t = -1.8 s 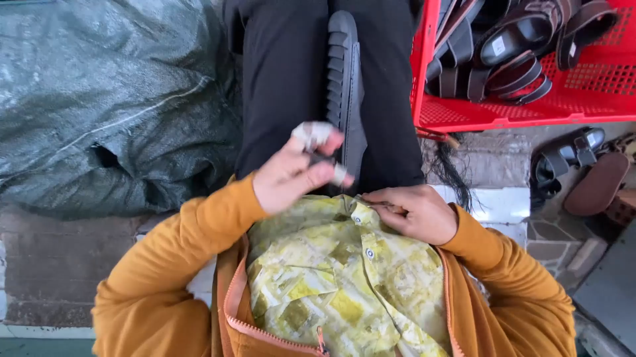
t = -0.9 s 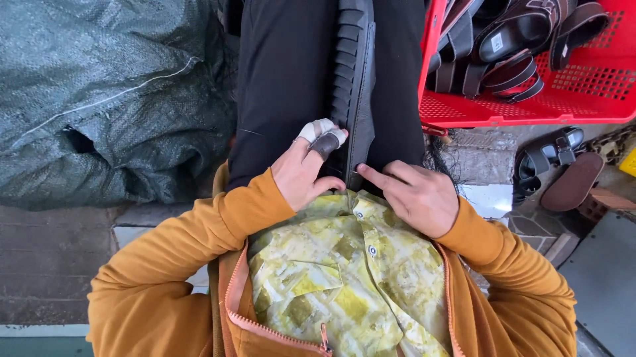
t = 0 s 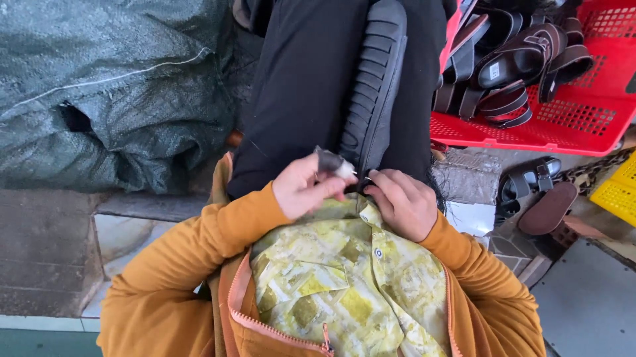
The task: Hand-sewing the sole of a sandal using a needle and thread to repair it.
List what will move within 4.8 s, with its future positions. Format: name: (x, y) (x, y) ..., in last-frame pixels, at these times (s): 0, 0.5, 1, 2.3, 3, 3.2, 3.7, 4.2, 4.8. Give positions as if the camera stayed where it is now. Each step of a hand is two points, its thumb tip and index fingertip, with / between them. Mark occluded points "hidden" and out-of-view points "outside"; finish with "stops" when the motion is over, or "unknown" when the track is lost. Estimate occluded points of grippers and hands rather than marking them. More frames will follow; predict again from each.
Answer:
sewing awl needle: (370, 178) (424, 191) hidden (372, 165) (433, 169) (395, 190) hidden hidden (400, 164)
black thread: (260, 149) (280, 160) (272, 153) (277, 101) (286, 157) (286, 152) (340, 169) (368, 116) (275, 97)
left hand: (347, 183)/(349, 171) (376, 190)/(359, 189) (363, 206)/(345, 177) (361, 181)/(362, 123) (368, 180)/(365, 154) (368, 184)/(364, 185) (346, 187)/(326, 166) (371, 7)/(375, 70) (365, 180)/(361, 123)
right hand: (368, 187)/(369, 172) (420, 200)/(402, 189) (581, 227)/(596, 197) (381, 177)/(370, 162) (427, 177)/(405, 160) (411, 190)/(398, 180) (524, 173)/(507, 153) (394, 171)/(381, 167) (404, 172)/(381, 155)

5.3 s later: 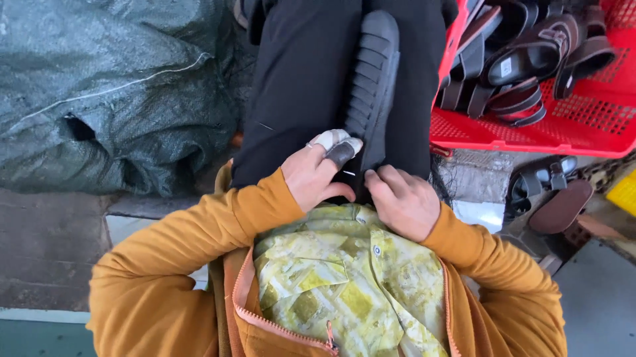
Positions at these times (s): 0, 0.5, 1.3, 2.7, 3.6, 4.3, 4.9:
black sandal with ridged sole: (371, 103) (376, 105) (367, 112) (371, 107) (367, 108) (368, 116) (370, 109)
sewing awl needle: (364, 177) (367, 179) hidden (368, 174) (382, 190) (412, 202) (404, 173)
black thread: (263, 125) (255, 145) (340, 177) (270, 104) (283, 159) (281, 129) (280, 100)
left hand: (359, 198)/(351, 148) (348, 184)/(346, 165) (338, 199)/(322, 175) (358, 187)/(345, 159) (359, 196)/(356, 196) (366, 78)/(380, 110) (366, 181)/(364, 129)
right hand: (371, 188)/(366, 175) (382, 194)/(371, 180) (533, 160)/(519, 132) (373, 183)/(370, 168) (407, 193)/(396, 187) (393, 195)/(382, 184) (406, 176)/(383, 161)

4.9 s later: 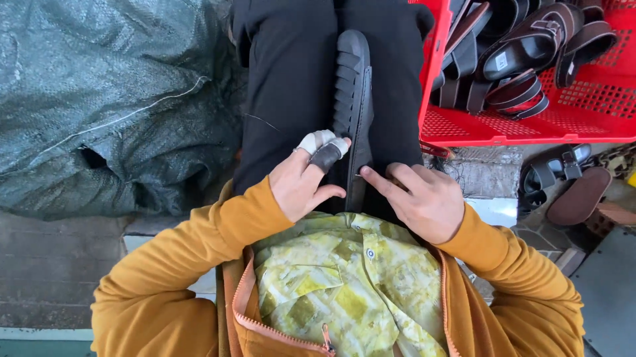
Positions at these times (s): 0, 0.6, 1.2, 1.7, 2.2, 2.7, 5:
sewing awl needle: (388, 180) (364, 178) (376, 186) (395, 182) hidden hidden hidden
black thread: (260, 120) (246, 156) (275, 164) (276, 165) (345, 171) hidden (340, 172)
left hand: (352, 191)/(344, 141) (342, 208)/(343, 196) (351, 192)/(352, 194) (367, 199)/(347, 193) (352, 201)/(326, 170) (326, 79)/(355, 108) (350, 200)/(334, 166)
right hand: (391, 184)/(366, 171) (364, 186)/(365, 171) (394, 189)/(385, 184) (422, 191)/(414, 182) (545, 139)/(525, 119) (378, 193)/(367, 190) (549, 150)/(569, 127)

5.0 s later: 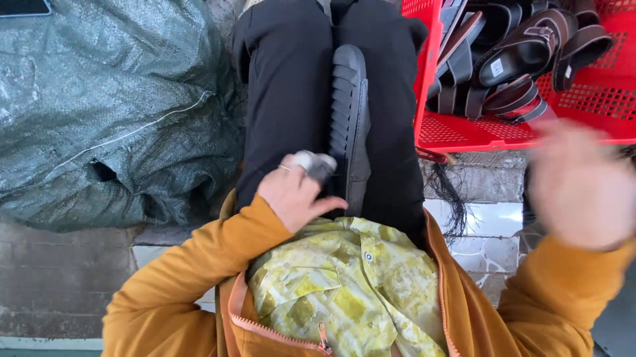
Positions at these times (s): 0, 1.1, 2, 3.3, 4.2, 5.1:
sewing awl needle: hidden (387, 177) (360, 177) (404, 198) (376, 166) (388, 185)
black thread: (336, 177) (257, 124) (253, 172) hidden (262, 115) (282, 156)
left hand: (347, 204)/(331, 172) (352, 190)/(344, 133) (333, 201)/(337, 188) (330, 147)/(335, 158) (354, 181)/(348, 128) (367, 187)/(352, 191)
right hand: (537, 151)/(556, 129) (388, 182)/(363, 168) (364, 182)/(362, 167) (385, 196)/(376, 179) (375, 173)/(361, 160) (406, 186)/(389, 180)

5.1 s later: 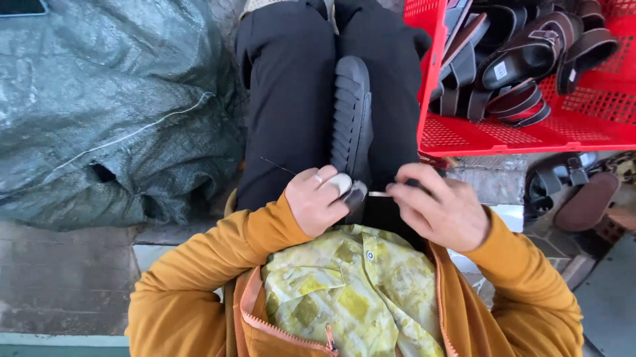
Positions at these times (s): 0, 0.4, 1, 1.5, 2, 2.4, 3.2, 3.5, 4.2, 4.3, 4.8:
sewing awl needle: (386, 194) (382, 193) (376, 191) (392, 172) (360, 167) (361, 168) (389, 167) (400, 167) (394, 162) (394, 162) (363, 161)
black thread: (278, 166) (394, 165) (321, 133) (261, 107) (252, 120) (240, 160) (392, 176) (383, 157) (326, 135) (261, 95) (262, 140)
left hand: (364, 198)/(349, 200) (350, 209)/(335, 172) (333, 15)/(347, 51) (350, 184)/(342, 134) (351, 181)/(338, 146) (335, 172)/(335, 158) (347, 186)/(352, 187) (339, 189)/(310, 183) (308, 98)/(307, 66) (346, 158)/(342, 114) (342, 177)/(329, 167)
right hand: (404, 195)/(386, 189) (558, 140)/(553, 123) (378, 185)/(369, 173) (391, 177)/(366, 161) (368, 171)/(365, 161) (364, 178)/(365, 163) (465, 175)/(450, 181) (429, 175)/(417, 152) (394, 167)/(368, 153) (392, 166)/(367, 151) (367, 168)/(364, 153)

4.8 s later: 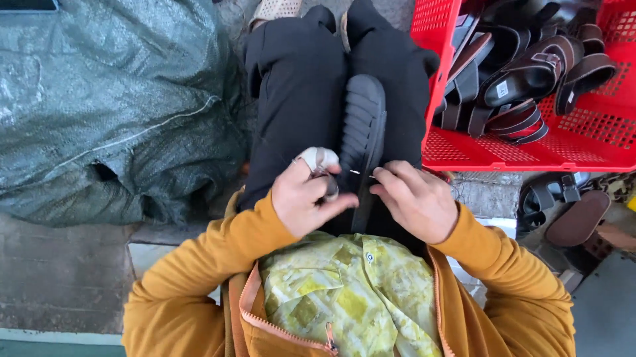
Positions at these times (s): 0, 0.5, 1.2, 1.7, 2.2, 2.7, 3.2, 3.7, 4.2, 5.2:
sewing awl needle: (372, 178) (456, 183) (428, 188) (382, 191) (399, 176) (374, 171) (440, 184) (391, 168) (397, 169) (408, 170)
black thread: (276, 154) (399, 179) (395, 163) (335, 113) (279, 125) (273, 166) (286, 159) (290, 166) (411, 171) (333, 141)
left hand: (352, 194)/(340, 183) (371, 193)/(378, 167) (347, 199)/(321, 184) outside/(287, 11) (362, 180)/(353, 147) (356, 211)/(346, 198) (375, 182)/(387, 164) (375, 195)/(364, 198) (369, 197)/(362, 188) (309, 110)/(308, 79)
right hand: (376, 184)/(374, 171) (438, 197)/(415, 176) (441, 194)/(433, 169) (386, 185)/(379, 173) (402, 180)/(375, 163) (376, 181)/(378, 165) (438, 188)/(408, 179) (409, 180)/(398, 168) (510, 146)/(505, 138) (405, 170)/(385, 159)

